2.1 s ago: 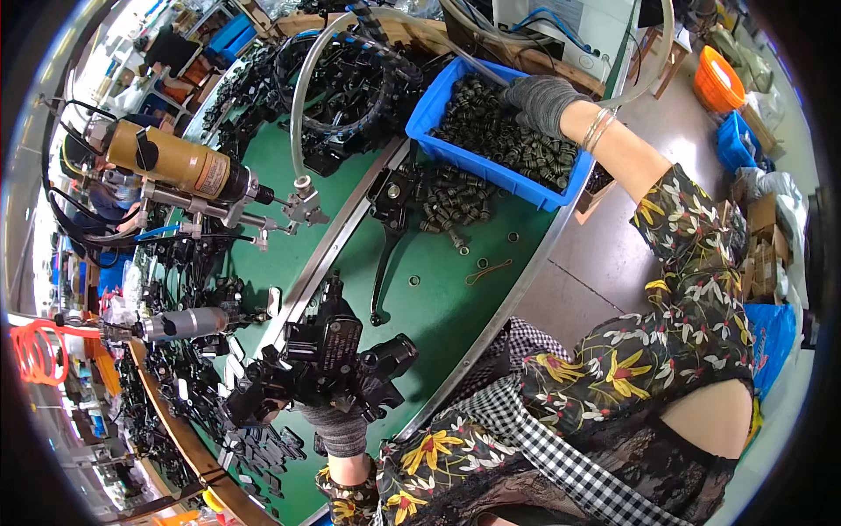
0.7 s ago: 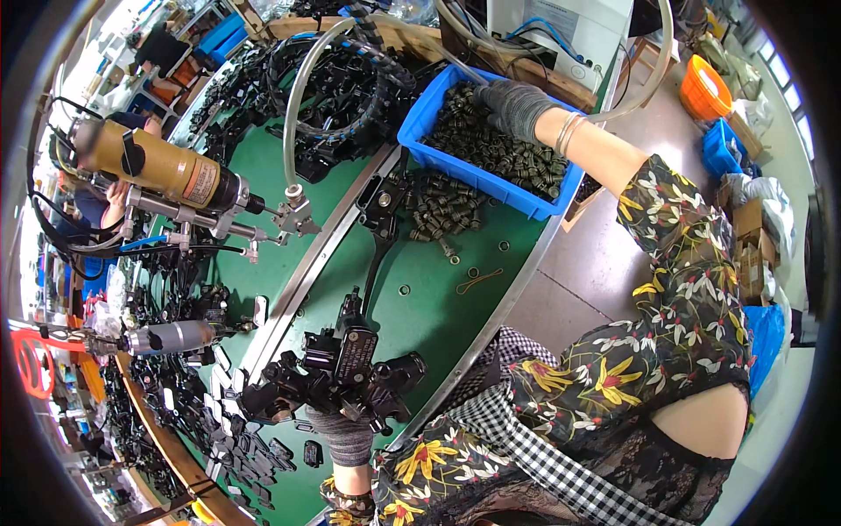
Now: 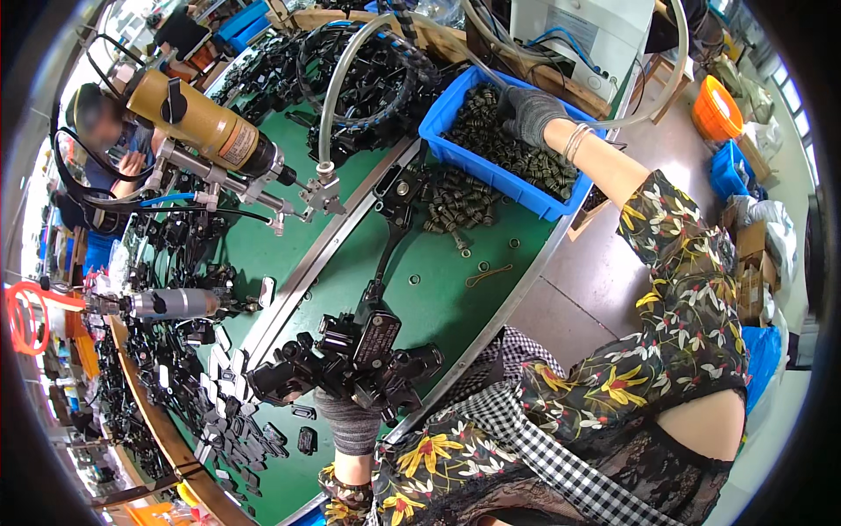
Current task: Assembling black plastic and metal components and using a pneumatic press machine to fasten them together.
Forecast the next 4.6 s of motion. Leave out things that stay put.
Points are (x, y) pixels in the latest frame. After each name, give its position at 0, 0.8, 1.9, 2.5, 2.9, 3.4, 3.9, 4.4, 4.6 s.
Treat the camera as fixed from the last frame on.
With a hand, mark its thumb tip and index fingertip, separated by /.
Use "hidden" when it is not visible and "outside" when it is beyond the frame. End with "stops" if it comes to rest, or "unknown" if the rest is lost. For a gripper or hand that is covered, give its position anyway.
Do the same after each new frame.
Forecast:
bunch of black brake lever assemblies: (348, 362) (342, 357) (333, 374) (332, 373) (339, 376) (330, 370) (326, 378) (329, 372) (326, 369)
brass banjo bolt: hidden (403, 251) (382, 295) (378, 294) (386, 295) (376, 303) (381, 304) (388, 284) (388, 302)
left hand: (378, 372)/(350, 354) (364, 371)/(345, 341) (298, 383)/(340, 352) (354, 388)/(325, 365) (351, 386)/(331, 367) (306, 384)/(335, 342) (279, 384)/(334, 355) (327, 380)/(321, 357) (289, 362)/(328, 337)
right hand: (509, 125)/(511, 110) (412, 257)/(392, 232) (391, 303)/(378, 272) (394, 283)/(375, 269) (391, 292)/(368, 271) (394, 303)/(373, 275) (389, 311)/(387, 281) (392, 273)/(371, 259) (397, 296)/(397, 272)

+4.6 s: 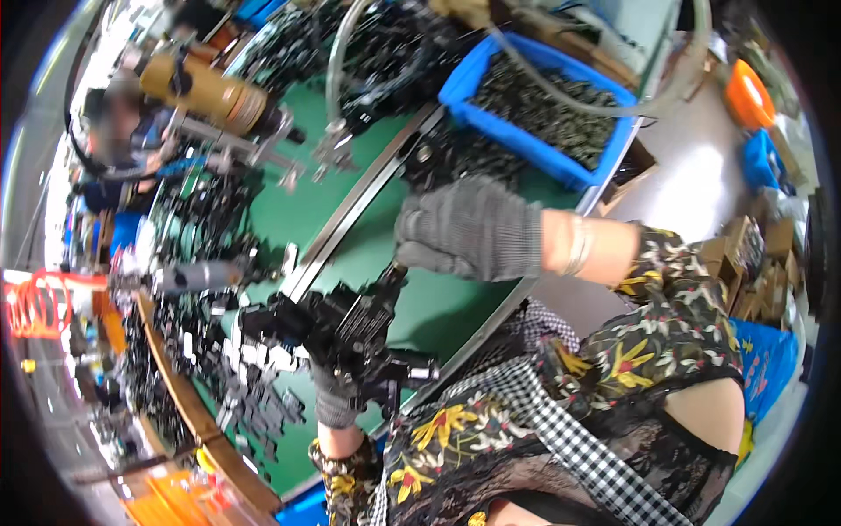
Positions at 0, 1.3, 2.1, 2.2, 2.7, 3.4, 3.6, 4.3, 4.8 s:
bunch of black brake lever assemblies: (342, 335) (367, 317) (359, 319) (358, 318) (360, 320) (352, 362) (337, 345) (337, 326) (333, 315)
brass banjo bolt: (398, 267) (429, 235) (414, 237) (412, 236) (414, 236) (375, 242) (363, 244) (356, 233) (369, 227)
brass banjo bolt: hidden hidden hidden hidden (427, 205) (370, 321) (387, 326) (353, 316) (365, 294)
left hand: (305, 329)/(345, 304) (392, 340)/(375, 305) (388, 341)/(375, 309) (380, 343)/(370, 308) (341, 331)/(374, 307) (364, 381)/(359, 343) (373, 376)/(357, 340) (361, 343)/(355, 339) (348, 333)/(333, 311)
right hand: (406, 261)/(408, 237) (515, 76)/(509, 67) (515, 100)/(505, 86) (514, 99)/(504, 84) (437, 220)/(428, 193) (390, 325)/(369, 309) (403, 330)/(388, 311) (367, 309)/(347, 298) (370, 306)/(377, 276)

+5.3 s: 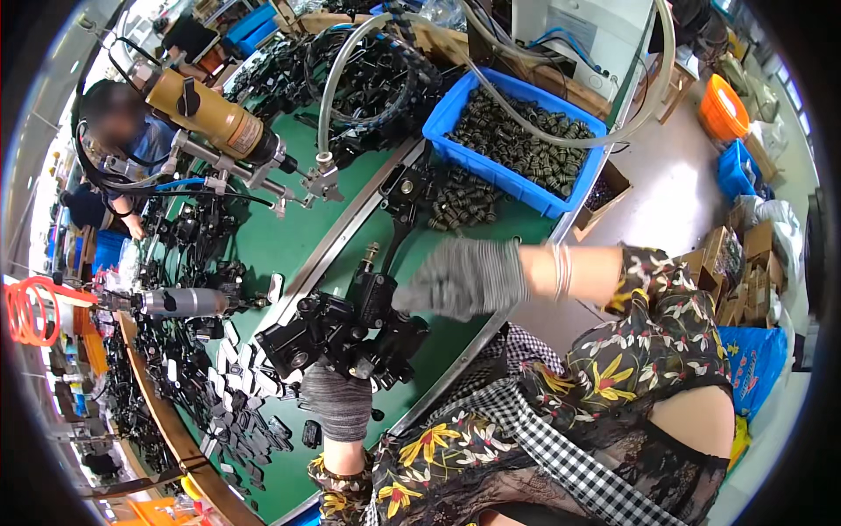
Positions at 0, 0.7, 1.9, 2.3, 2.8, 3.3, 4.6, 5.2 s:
bunch of black brake lever assemblies: (344, 335) (355, 335) (386, 349) (390, 350) (380, 350) (390, 349) (387, 352) (387, 355)
brass banjo bolt: (371, 252) (381, 257) (435, 299) (429, 305) (416, 312) (439, 317) (428, 317) (423, 322)
brass banjo bolt: (392, 314) (421, 307) (465, 353) (462, 352) (451, 353) (468, 362) (457, 358) (452, 358)
brass banjo bolt: hidden hidden (341, 330) (356, 321) (359, 313) (364, 322) (370, 310) (373, 310)
left hand: (359, 355)/(350, 332) (375, 365)/(358, 349) (389, 401)/(369, 396) (383, 401)/(363, 397) (378, 396)/(355, 394) (384, 399)/(367, 388) (376, 399)/(365, 378) (379, 402)/(355, 400)
right hand: (416, 293)/(428, 290) (475, 94)/(469, 84) (350, 333)/(335, 313) (359, 321)/(367, 301) (358, 309)/(373, 293) (379, 329)/(367, 309) (376, 322)/(369, 290) (388, 318)/(359, 301)

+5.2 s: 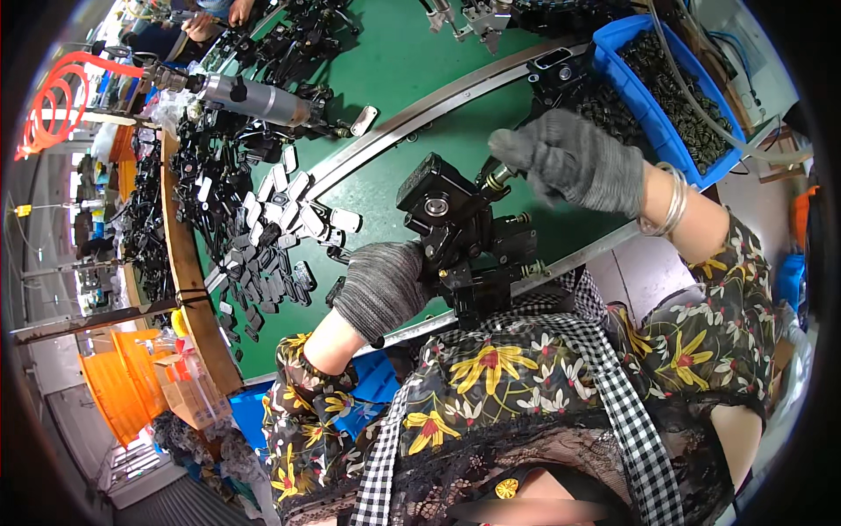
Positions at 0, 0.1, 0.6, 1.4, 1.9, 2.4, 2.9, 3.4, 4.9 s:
bunch of black brake lever assemblies: (467, 237) (456, 240) (270, 246) hidden hidden hidden hidden hidden hidden
brass banjo bolt: (502, 174) (483, 180) hidden hidden hidden hidden hidden hidden hidden
black brake lever assembly: (560, 76) (560, 76) (560, 76) (560, 76) (560, 76) (514, 90) (477, 160) stops
silver pneumatic screwdriver: (258, 100) (258, 100) (258, 100) (258, 100) (258, 100) (258, 100) (258, 100) (237, 106) hidden
left hand: (436, 286)/(409, 275) (428, 292)/(403, 282) (292, 269)/(284, 253) (189, 121)/(192, 121) (235, 138)/(215, 119) (486, 131)/(475, 120) (393, 149)/(377, 118) (271, 29)/(222, 52) (163, 179)/(160, 184)
right hand: (515, 189)/(490, 156) (511, 187)/(473, 146) (558, 148)/(575, 184) (542, 273)/(560, 267) (537, 269)/(555, 265) (568, 215)/(587, 219) (342, 40)/(351, 24) outside outside

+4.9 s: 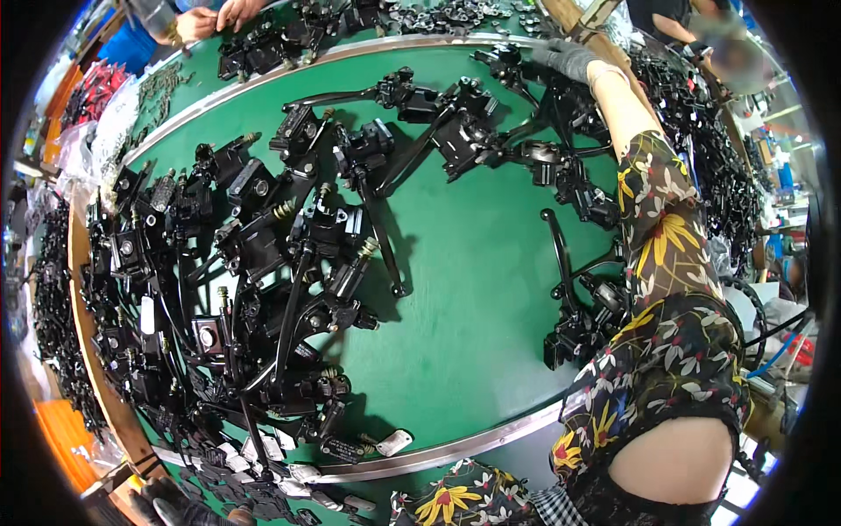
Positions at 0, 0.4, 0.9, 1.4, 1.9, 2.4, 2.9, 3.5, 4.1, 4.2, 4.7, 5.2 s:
silver pneumatic screwdriver: hidden hidden hidden hidden outside outside outside outside outside (212, 522) (225, 474) (225, 474)
black brake lever assembly: (506, 63) (506, 63) (506, 63) (572, 174) hidden hidden hidden hidden hidden hidden hidden hidden
black brake lever assembly: (402, 95) (402, 95) (402, 95) (402, 95) (395, 91) (523, 159) hidden hidden hidden hidden hidden hidden
black brake lever assembly: (463, 142) (463, 142) (463, 142) (463, 142) (463, 142) (463, 142) (463, 142) (463, 142) (465, 210) (448, 229) (372, 314) hidden
left hand: (160, 508)/(140, 484) (171, 494)/(152, 472) (174, 484)/(153, 465) (186, 482)/(160, 460) (184, 485)/(163, 460) (184, 481)/(162, 456) (199, 469)/(182, 446) (193, 470)/(175, 446) (240, 430)/(227, 402) (266, 409)/(260, 385) (327, 331)/(317, 309) (253, 280)/(207, 267)
right hand: (529, 58)/(540, 49) (544, 147)/(549, 138) (507, 116)/(521, 99) (576, 213)/(594, 198) (395, 95)/(394, 50) (510, 189)/(478, 127) (448, 131)/(432, 128) (219, 275)/(208, 265) (440, 225)/(439, 192) (434, 251)/(427, 220) (373, 386)/(362, 346) (507, 516)/(516, 509)

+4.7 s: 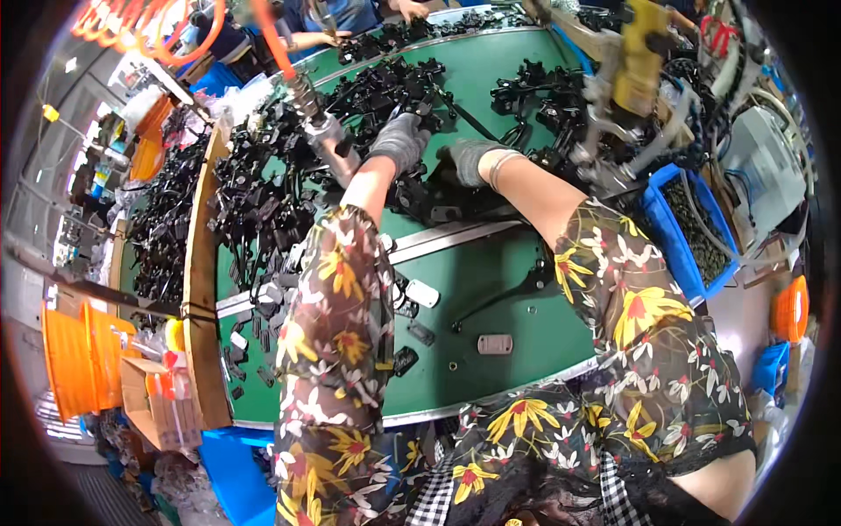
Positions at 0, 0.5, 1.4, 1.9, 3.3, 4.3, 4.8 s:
black brake lever assembly: (539, 277) (539, 277) (539, 277) (539, 277) (597, 312) (602, 316) (607, 319)
black brake lever assembly: hidden hidden (364, 28) (481, 89) (603, 287) stops
black brake lever assembly: hidden (566, 211) (566, 211) (566, 211) (594, 222) (574, 252) (574, 252)
left hand: (414, 132)/(409, 127) (375, 106)/(348, 103) (359, 42)/(338, 40) (439, 56)/(451, 76) (532, 229)/(535, 214) (510, 243)/(507, 232) (520, 173)/(515, 174)
right hand: (442, 181)/(436, 162) (585, 341)/(592, 324) (587, 331)/(595, 323) (587, 318)/(594, 311) (580, 324)/(593, 279) (584, 310)/(597, 271) (589, 313)/(609, 277)

